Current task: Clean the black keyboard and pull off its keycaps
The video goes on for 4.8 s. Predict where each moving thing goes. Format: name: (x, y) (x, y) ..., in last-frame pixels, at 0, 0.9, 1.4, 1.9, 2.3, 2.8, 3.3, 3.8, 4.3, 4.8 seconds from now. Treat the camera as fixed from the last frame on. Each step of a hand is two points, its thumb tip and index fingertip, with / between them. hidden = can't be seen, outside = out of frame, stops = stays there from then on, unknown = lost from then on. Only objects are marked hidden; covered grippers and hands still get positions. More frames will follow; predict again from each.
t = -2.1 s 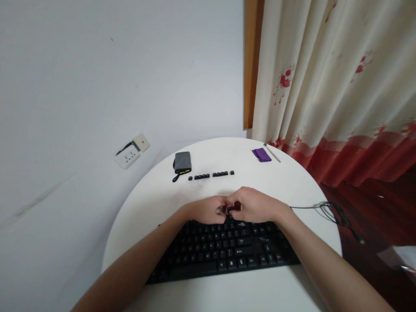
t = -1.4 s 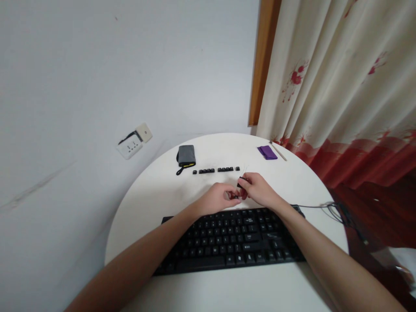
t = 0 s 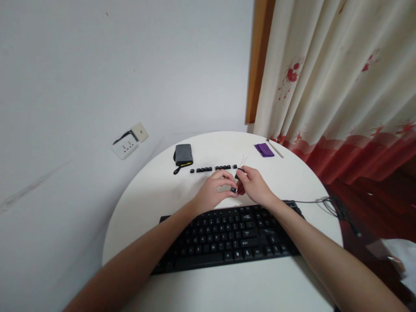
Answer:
wire keycap puller with black handle: (239, 173) (258, 159) (263, 155) (262, 154) (261, 156) (261, 156) (260, 156) (252, 162) (246, 178) (243, 199)
black keycap: (233, 190) (226, 182) (242, 166) stops
left hand: (238, 194)/(237, 189) (230, 187)/(230, 183) (241, 169)/(244, 168) (241, 169)/(240, 166) (240, 170)/(238, 166) (240, 170)/(238, 166) (240, 169)/(238, 165) (232, 173)/(236, 174) (236, 194)/(240, 199) (239, 201)/(243, 204)
right hand: (236, 171)/(237, 178) (259, 152)/(258, 161) (266, 147)/(263, 157) (265, 147)/(263, 157) (264, 148)/(263, 158) (264, 148)/(262, 159) (262, 149)/(261, 159) (251, 158)/(253, 167) (244, 177)/(248, 186) (243, 205)/(247, 210)

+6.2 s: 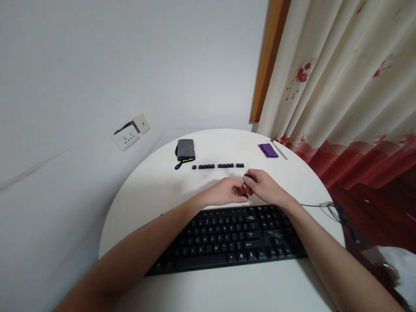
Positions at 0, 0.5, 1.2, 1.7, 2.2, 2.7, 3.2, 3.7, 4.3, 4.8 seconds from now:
wire keycap puller with black handle: (246, 179) (251, 170) (254, 168) (273, 154) (273, 154) (271, 155) (269, 156) stops
black keycap: (246, 196) (245, 186) (244, 183) (237, 184) (247, 165) stops
left hand: (247, 202)/(246, 199) (247, 189)/(249, 185) (247, 188)/(248, 183) (241, 190)/(241, 186) (249, 170)/(248, 166) (249, 168)/(246, 165) (249, 169)/(245, 164) (241, 168)/(241, 165) (247, 167)/(243, 164) (247, 167)/(243, 164)
right hand: (243, 178)/(246, 185) (248, 168)/(249, 173) (249, 165)/(251, 171) (274, 148)/(270, 154) (275, 148)/(270, 154) (272, 148)/(269, 156) (271, 149)/(267, 157) stops

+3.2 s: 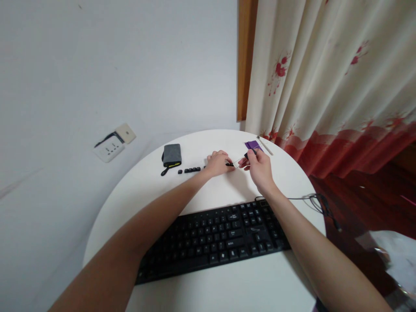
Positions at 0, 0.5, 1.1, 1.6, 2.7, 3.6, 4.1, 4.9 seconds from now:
wire keycap puller with black handle: (248, 155) (248, 155) (247, 155) (246, 155) (237, 200) (234, 191) (234, 171) (246, 157)
left hand: (235, 169)/(232, 164) (228, 168)/(228, 165) (234, 167)/(231, 164) (233, 166)/(230, 164) (231, 212)/(234, 209) (236, 212)/(236, 211) (231, 193)/(232, 184) (225, 187)/(226, 184)
right hand: (248, 148)/(247, 156) (248, 148)/(247, 157) (247, 149)/(246, 157) (246, 149)/(246, 157) (236, 208)/(236, 213) (232, 199)/(236, 204) (228, 173)/(232, 179) (240, 158)/(241, 163)

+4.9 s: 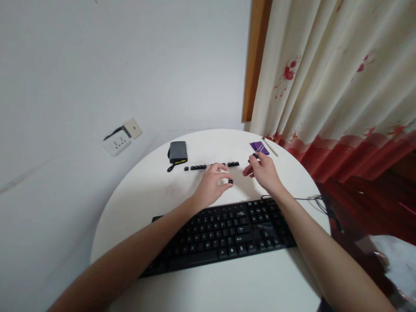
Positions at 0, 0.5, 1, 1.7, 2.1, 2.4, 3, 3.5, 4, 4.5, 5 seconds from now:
wire keycap puller with black handle: (254, 157) (264, 151) stops
black keycap: (231, 181) (242, 166) (239, 162) stops
left hand: (232, 185)/(233, 182) (244, 170)/(243, 168) (242, 165)/(241, 162) (243, 166)/(241, 160) (237, 166)/(238, 158) (237, 166)/(238, 158) (235, 157)/(244, 157) (242, 161)/(243, 162) (242, 167)/(246, 160) (239, 162)/(243, 154) (227, 168)/(232, 159)
right hand: (248, 157)/(249, 162) (260, 147)/(260, 153) (260, 147)/(259, 153) (259, 147)/(259, 154) (259, 148)/(258, 155) (259, 147)/(259, 154) (262, 147)/(261, 154) (262, 147)/(261, 153) (261, 148)/(260, 154) stops

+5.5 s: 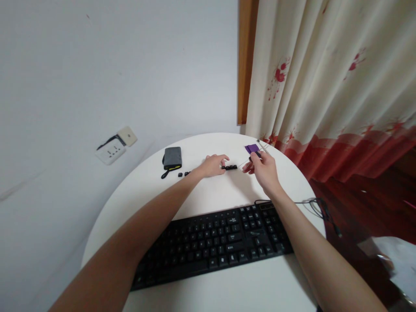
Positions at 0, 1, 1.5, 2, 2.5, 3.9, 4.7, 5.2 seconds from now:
wire keycap puller with black handle: (255, 156) (242, 181) (243, 197) (241, 194) (242, 196) (237, 174) (271, 152) (270, 151)
left hand: (224, 171)/(229, 162) (229, 177)/(234, 177) (245, 215)/(244, 210) (247, 215)/(245, 210) (246, 214)/(243, 211) (235, 195)/(236, 193) (246, 174)/(244, 171) (245, 169)/(243, 166)
right hand: (250, 152)/(252, 159) (237, 184)/(243, 191) (241, 205)/(246, 209) (240, 202)/(245, 207) (240, 206)/(244, 208) (232, 178)/(233, 181) (266, 150)/(264, 154) (265, 149)/(262, 154)

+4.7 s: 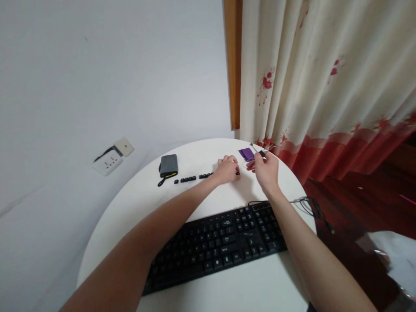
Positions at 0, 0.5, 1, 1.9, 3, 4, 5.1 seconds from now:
wire keycap puller with black handle: (261, 155) (260, 154) (258, 155) (256, 154) (242, 201) (238, 175) (260, 153)
black keycap: hidden hidden hidden hidden hidden (237, 192) (239, 168)
left hand: (240, 177)/(239, 175) (239, 173)/(238, 170) (238, 172)/(237, 169) (238, 172)/(236, 169) (240, 214)/(241, 214) (239, 198)/(241, 193) (243, 172)/(241, 170)
right hand: (256, 153)/(255, 157) (255, 153)/(253, 158) (253, 153)/(252, 159) (252, 154)/(251, 160) (242, 207)/(248, 212) (232, 180)/(237, 184) (255, 152)/(254, 157)

